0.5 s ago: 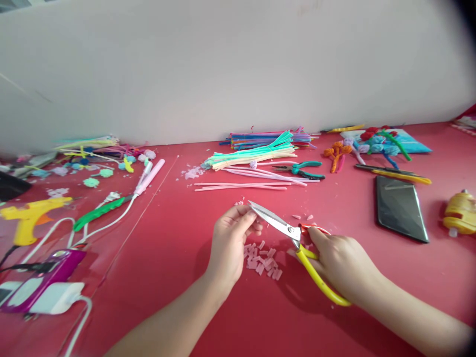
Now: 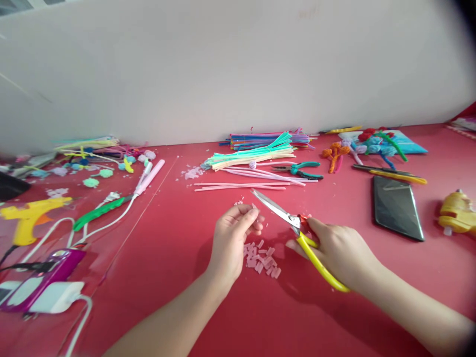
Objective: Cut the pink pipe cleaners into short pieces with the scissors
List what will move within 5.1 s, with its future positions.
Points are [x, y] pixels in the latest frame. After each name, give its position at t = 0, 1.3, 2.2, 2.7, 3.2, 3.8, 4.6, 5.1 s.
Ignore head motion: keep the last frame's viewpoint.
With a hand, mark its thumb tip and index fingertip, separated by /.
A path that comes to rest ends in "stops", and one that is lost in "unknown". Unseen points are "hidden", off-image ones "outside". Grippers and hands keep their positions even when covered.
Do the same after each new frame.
yellow and red handled scissors: [295, 226] [299, 231] [296, 237] [296, 237] [296, 235] [309, 232] [319, 210] [316, 212]
short pink pipe cleaner piece: [254, 207] [264, 213] [254, 207] [253, 207] [254, 206] [296, 247] hidden hidden
left hand: [255, 215]/[257, 215] [264, 219]/[264, 218] [257, 214]/[259, 213] [256, 214]/[259, 212] [256, 214]/[259, 214] [293, 251]/[294, 258] [282, 228]/[269, 191] [253, 202]/[247, 179]
right hand: [300, 242]/[314, 241] [301, 248]/[317, 246] [300, 251]/[314, 251] [299, 252]/[313, 251] [300, 250]/[316, 251] [305, 243]/[310, 249] [327, 221]/[332, 226] [325, 224]/[332, 226]

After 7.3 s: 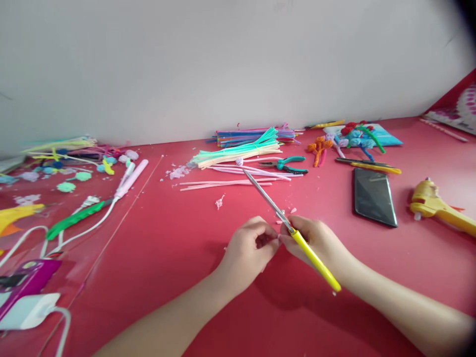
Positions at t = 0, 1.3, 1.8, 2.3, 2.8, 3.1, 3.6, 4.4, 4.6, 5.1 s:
yellow and red handled scissors: [288, 225] [283, 229] [284, 230] [283, 229] [292, 216] [298, 211] [286, 220] [280, 228] stops
short pink pipe cleaner piece: [279, 237] [238, 202] [237, 203] [237, 202] [264, 215] [278, 232] [254, 211] [234, 203] stops
left hand: [279, 240]/[278, 243] [238, 210]/[243, 212] [239, 210]/[243, 211] [239, 210]/[243, 211] [261, 220]/[266, 226] [275, 233]/[278, 242] [256, 218]/[255, 219] [236, 212]/[239, 212] stops
right hand: [286, 241]/[293, 243] [286, 242]/[298, 237] [288, 243]/[300, 240] [286, 242]/[301, 240] [284, 229]/[291, 233] [285, 228]/[287, 236] [284, 236]/[295, 235] stops

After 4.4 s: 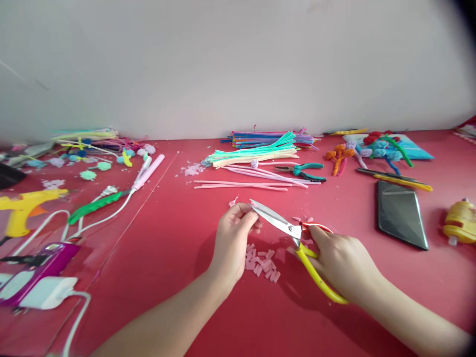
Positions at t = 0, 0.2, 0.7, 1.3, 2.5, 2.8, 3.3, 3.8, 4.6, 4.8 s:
yellow and red handled scissors: [296, 236] [296, 235] [296, 235] [297, 235] [296, 236] [296, 235] [297, 235] [311, 227] [308, 230] [302, 230]
short pink pipe cleaner piece: [254, 206] [254, 206] [253, 205] [252, 206] [252, 206] [252, 206] [254, 206] [284, 224] [290, 236] [267, 211]
left hand: [255, 215]/[258, 216] [255, 215]/[259, 215] [255, 214]/[258, 215] [255, 213]/[257, 214] [255, 214]/[257, 214] [254, 214]/[257, 215] [255, 214]/[255, 215] [281, 227]/[286, 234] [289, 238]/[287, 243] [270, 219]/[269, 219]

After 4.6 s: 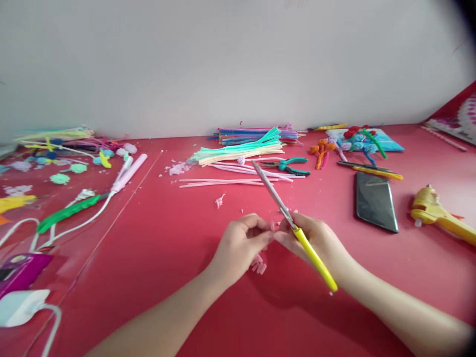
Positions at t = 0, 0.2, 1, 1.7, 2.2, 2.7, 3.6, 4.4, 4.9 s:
yellow and red handled scissors: [291, 222] [286, 223] [284, 229] [285, 228] [290, 218] [311, 203] [295, 220] [301, 215] [308, 221]
short pink pipe cleaner piece: [273, 229] [250, 206] [240, 201] [240, 201] [256, 208] [272, 223] [275, 232] [279, 235] [279, 238]
left hand: [271, 232]/[270, 237] [252, 214]/[252, 214] [243, 209]/[245, 206] [241, 209]/[243, 207] [254, 215]/[258, 216] [273, 229]/[275, 234] [274, 236]/[272, 240] [279, 237]/[276, 244] [277, 237]/[275, 244]
right hand: [282, 238]/[290, 239] [285, 241]/[300, 238] [287, 242]/[299, 238] [287, 242]/[302, 239] [288, 230]/[299, 233] [296, 220]/[299, 233] [285, 238]/[289, 241] [286, 232]/[291, 239] [291, 233]/[295, 239]

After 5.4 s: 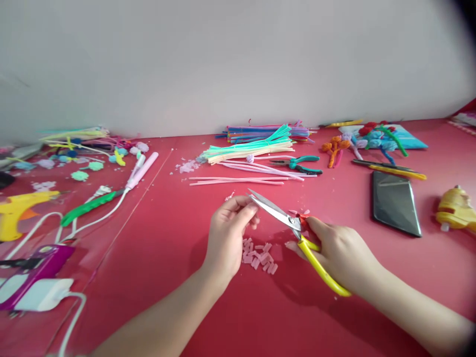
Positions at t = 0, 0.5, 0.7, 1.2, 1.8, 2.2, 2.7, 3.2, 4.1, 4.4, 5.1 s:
yellow and red handled scissors: [297, 228] [294, 230] [294, 230] [295, 229] [316, 211] [306, 222] [315, 218] [295, 230] [295, 230] stops
short pink pipe cleaner piece: [254, 201] [250, 201] [250, 201] [250, 201] [295, 239] [294, 242] [291, 233] [252, 200] [251, 200] [251, 200] [266, 211]
left hand: [255, 208]/[257, 206] [253, 208]/[255, 207] [254, 208]/[255, 207] [252, 208]/[254, 205] [292, 241]/[290, 249] [293, 248]/[289, 254] [290, 236]/[288, 242] [253, 208]/[256, 205] [252, 207]/[255, 206] [251, 208]/[254, 206] [269, 218]/[267, 221]
right hand: [298, 243]/[313, 241] [299, 243]/[311, 242] [299, 245]/[312, 243] [298, 243]/[310, 240] [303, 233]/[302, 238] [302, 241]/[308, 247] [301, 234]/[307, 240] [297, 247]/[311, 244] [298, 244]/[314, 244] [296, 245]/[313, 244] [296, 241]/[309, 241]

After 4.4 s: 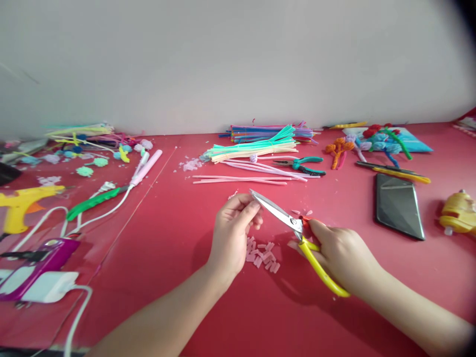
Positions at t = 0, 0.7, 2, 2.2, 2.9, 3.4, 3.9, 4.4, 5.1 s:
yellow and red handled scissors: [298, 229] [299, 226] [333, 193] [316, 207] [312, 209] [308, 213] [315, 207] [304, 206] [304, 217]
short pink pipe cleaner piece: [256, 198] [271, 210] hidden hidden hidden hidden hidden hidden hidden
short pink pipe cleaner piece: hidden hidden hidden hidden hidden [248, 238] [274, 224] [292, 226] [272, 203]
left hand: [256, 206]/[259, 204] [273, 217]/[272, 220] [254, 199]/[252, 189] [281, 216]/[273, 184] [245, 194]/[247, 174] [246, 239]/[248, 242] [275, 221]/[274, 222] [291, 226]/[285, 225] [272, 209]/[275, 214]
right hand: [299, 244]/[316, 245] [299, 240]/[312, 241] [322, 214]/[321, 216] [315, 224]/[324, 228] [313, 223]/[324, 230] [315, 226]/[325, 230] [311, 229]/[308, 232] [298, 232]/[302, 239] [303, 236]/[315, 229]

